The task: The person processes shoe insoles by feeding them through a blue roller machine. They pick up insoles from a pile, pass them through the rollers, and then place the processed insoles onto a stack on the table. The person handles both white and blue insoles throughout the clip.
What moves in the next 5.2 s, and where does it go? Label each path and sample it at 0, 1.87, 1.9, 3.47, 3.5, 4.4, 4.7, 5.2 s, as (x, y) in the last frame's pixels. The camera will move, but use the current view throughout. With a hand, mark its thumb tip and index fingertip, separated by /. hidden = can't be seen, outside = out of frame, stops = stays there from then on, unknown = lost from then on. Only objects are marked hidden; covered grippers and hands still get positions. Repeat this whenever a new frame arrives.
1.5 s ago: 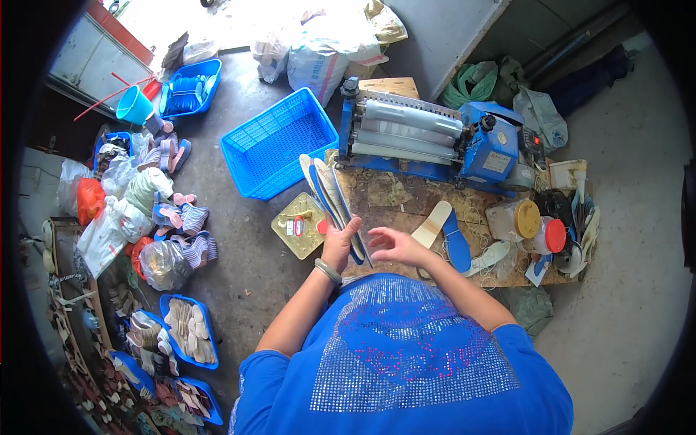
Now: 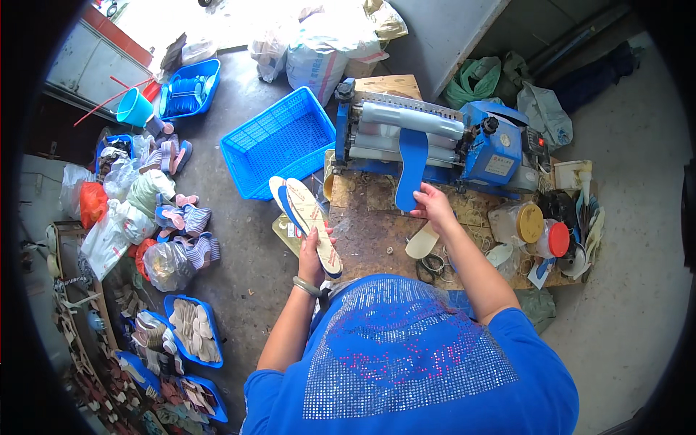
stack of blue and white insoles: (308, 222) (311, 242) (311, 243) (307, 268) (306, 268) (323, 258) (319, 235) (294, 231)
blue insole: (411, 170) (395, 187) (394, 189) (381, 224) (381, 224) (384, 229) stops
blue insole: hidden hidden hidden hidden hidden (337, 252) (335, 231) (308, 239)
left hand: (312, 229)/(325, 228) (322, 247)/(327, 236) (325, 248)/(329, 237) (309, 270)/(321, 262) (308, 271)/(321, 263) (347, 268)/(348, 254) (340, 251)/(345, 239) (304, 245)/(313, 237)
right hand: (414, 192)/(412, 185) (443, 172)/(439, 164) (441, 176)/(437, 169) (413, 214)/(410, 207) (413, 214)/(409, 207) (363, 305)/(357, 265) (353, 288)/(353, 251) (322, 285)/(319, 255)

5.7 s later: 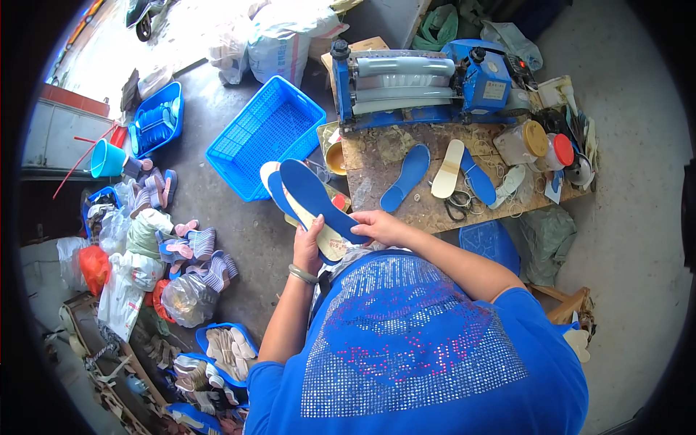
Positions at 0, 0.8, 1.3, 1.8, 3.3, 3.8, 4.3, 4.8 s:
stack of blue and white insoles: (302, 212) (345, 223) (302, 252) (293, 301) (284, 292) (287, 291) (289, 286) (289, 275)
blue insole: (323, 203) (387, 209) (324, 237) (291, 288) (279, 278) (282, 276) (282, 272) (284, 261)
black adjustment knob: (339, 48) (339, 48) (339, 48) (333, 39) (344, 31) stops
left hand: (322, 217)/(321, 209) (373, 226)/(362, 216) (326, 245)/(321, 239) (307, 292)/(307, 287) (296, 284)/(300, 277) (298, 283)/(302, 275) (301, 278)/(303, 270) (305, 266)/(305, 260)
right hand: (352, 232)/(341, 223) (396, 237)/(391, 237) (385, 116)/(377, 100) (349, 53)/(350, 47) (352, 45)/(352, 41) (350, 46)/(354, 44) (359, 50)/(356, 43) (355, 52)/(350, 47)

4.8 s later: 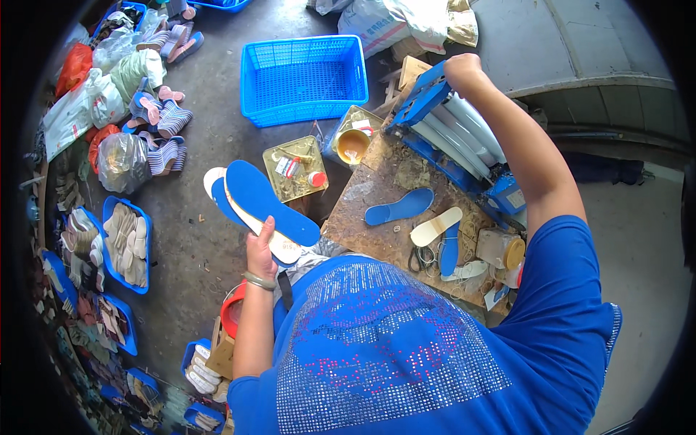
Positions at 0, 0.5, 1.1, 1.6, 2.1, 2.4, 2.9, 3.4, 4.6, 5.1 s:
stack of blue and white insoles: (248, 215) (307, 182) (369, 165) (333, 171) (284, 185) (265, 204) (270, 206) (316, 184) (374, 171) (338, 176)
blue insole: (270, 204) (359, 182) (474, 192) (515, 178) (548, 129) (548, 129) (536, 96) (486, 166) (399, 176) (399, 176)
blue insole: hidden hidden hidden hidden hidden hidden hidden hidden (403, 172) (449, 173)
left hand: (271, 218)/(272, 212) (333, 194)/(333, 186) (383, 184)/(380, 178) (343, 181)/(343, 181) (293, 197)/(296, 199) (275, 212)/(278, 211) (281, 214)/(285, 216) (310, 189)/(328, 192) (381, 183)/(380, 176) (328, 172)/(351, 181)
right hand: (458, 84)/(457, 77) (373, 233)/(364, 214) (411, 224)/(403, 217) (448, 197)/(442, 193) (498, 110)/(501, 108) (495, 96)/(491, 103) (501, 87)/(500, 88) (444, 167)/(439, 152) (400, 220)/(403, 198) (434, 204)/(431, 191)

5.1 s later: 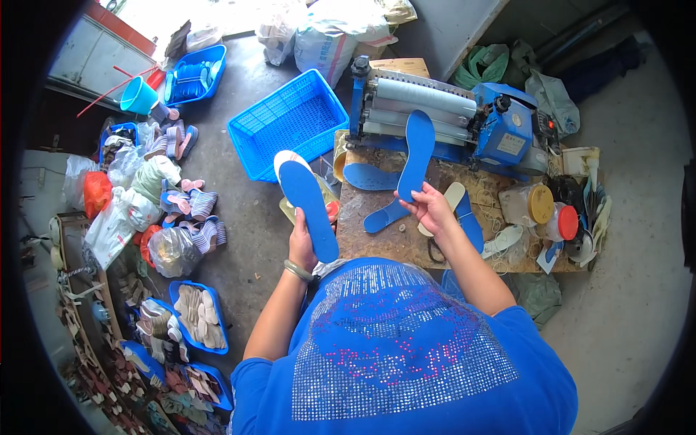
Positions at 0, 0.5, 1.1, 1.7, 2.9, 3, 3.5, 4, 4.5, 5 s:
stack of blue and white insoles: (309, 207) (297, 211) (285, 224) (296, 218) (325, 210) (326, 211) (313, 215) (301, 224) (297, 224) (285, 225)
blue insole: (416, 156) (415, 121) (423, 81) (431, 92) (377, 226) stops
left hand: (296, 208)/(324, 205) (287, 214)/(312, 209) (276, 230)/(299, 224) (289, 222)/(308, 213) (326, 222)/(323, 206) (326, 222)/(322, 205) (314, 222)/(312, 212) (300, 229)/(299, 219) (298, 231)/(297, 221) (284, 233)/(283, 223)
right hand: (413, 192)/(408, 181) (444, 122)/(448, 109) (439, 61)/(442, 62) (451, 71)/(446, 61) (354, 247)/(349, 231) (356, 245)/(350, 231) (359, 225)/(354, 220) (353, 171)/(358, 171) (340, 134)/(350, 146) (344, 149)/(360, 150)

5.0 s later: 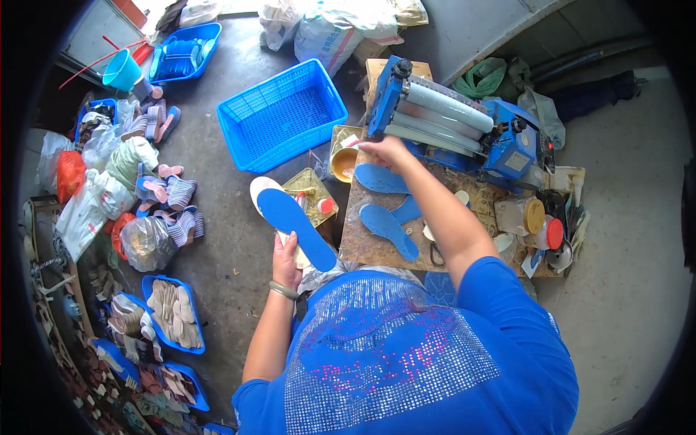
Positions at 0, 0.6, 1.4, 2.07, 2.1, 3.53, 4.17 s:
stack of blue and white insoles: (294, 225) (278, 236) (280, 250) (282, 263) (283, 263) (304, 263) (306, 265)
black adjustment knob: (402, 67) (402, 53) (405, 56) (400, 55) (401, 54) (402, 64) (402, 64)
left hand: (294, 233)/(290, 222) (281, 243)/(277, 233) (283, 257)/(279, 247) (286, 270)/(281, 261) (286, 271)/(281, 262) (307, 271)/(301, 261) (311, 271)/(304, 262)
right hand: (360, 148)/(373, 150) (422, 86)/(426, 74) (408, 63)/(409, 58) (412, 67)/(412, 62) (413, 67)/(412, 62) (522, 117)/(523, 117) (520, 121)/(520, 118)

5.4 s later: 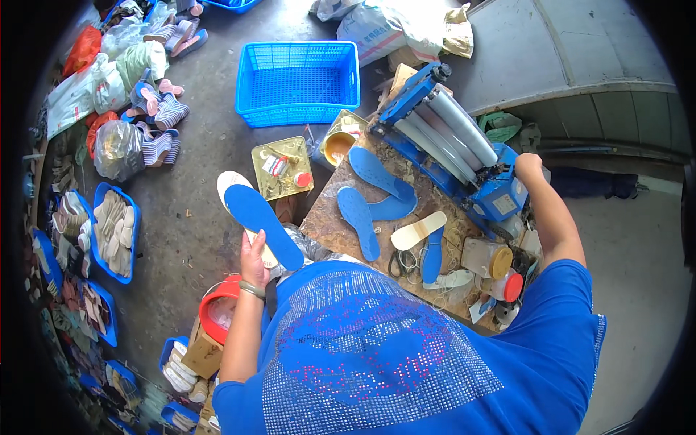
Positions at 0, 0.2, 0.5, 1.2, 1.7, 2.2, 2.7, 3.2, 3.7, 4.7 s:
stack of blue and white insoles: (260, 223) (261, 221) (270, 216) (268, 217) (264, 216) (263, 220) (269, 216) (268, 217) (272, 212) (272, 210)
left hand: (261, 233)/(258, 220) (263, 230)/(260, 218) (270, 224)/(268, 212) (269, 225)/(266, 213) (264, 225)/(262, 214) (265, 228)/(261, 217) (270, 225)/(267, 214) (269, 227)/(265, 215) (272, 221)/(269, 209) (274, 218)/(271, 207)
right hand: (522, 173)/(523, 169) (521, 168)/(522, 166) (521, 179)/(522, 165) (519, 166)/(522, 167) (520, 185)/(522, 179) (521, 189)/(522, 187) (523, 179)/(523, 175) (521, 191)/(528, 178) (521, 168)/(523, 167) (519, 172)/(519, 171)

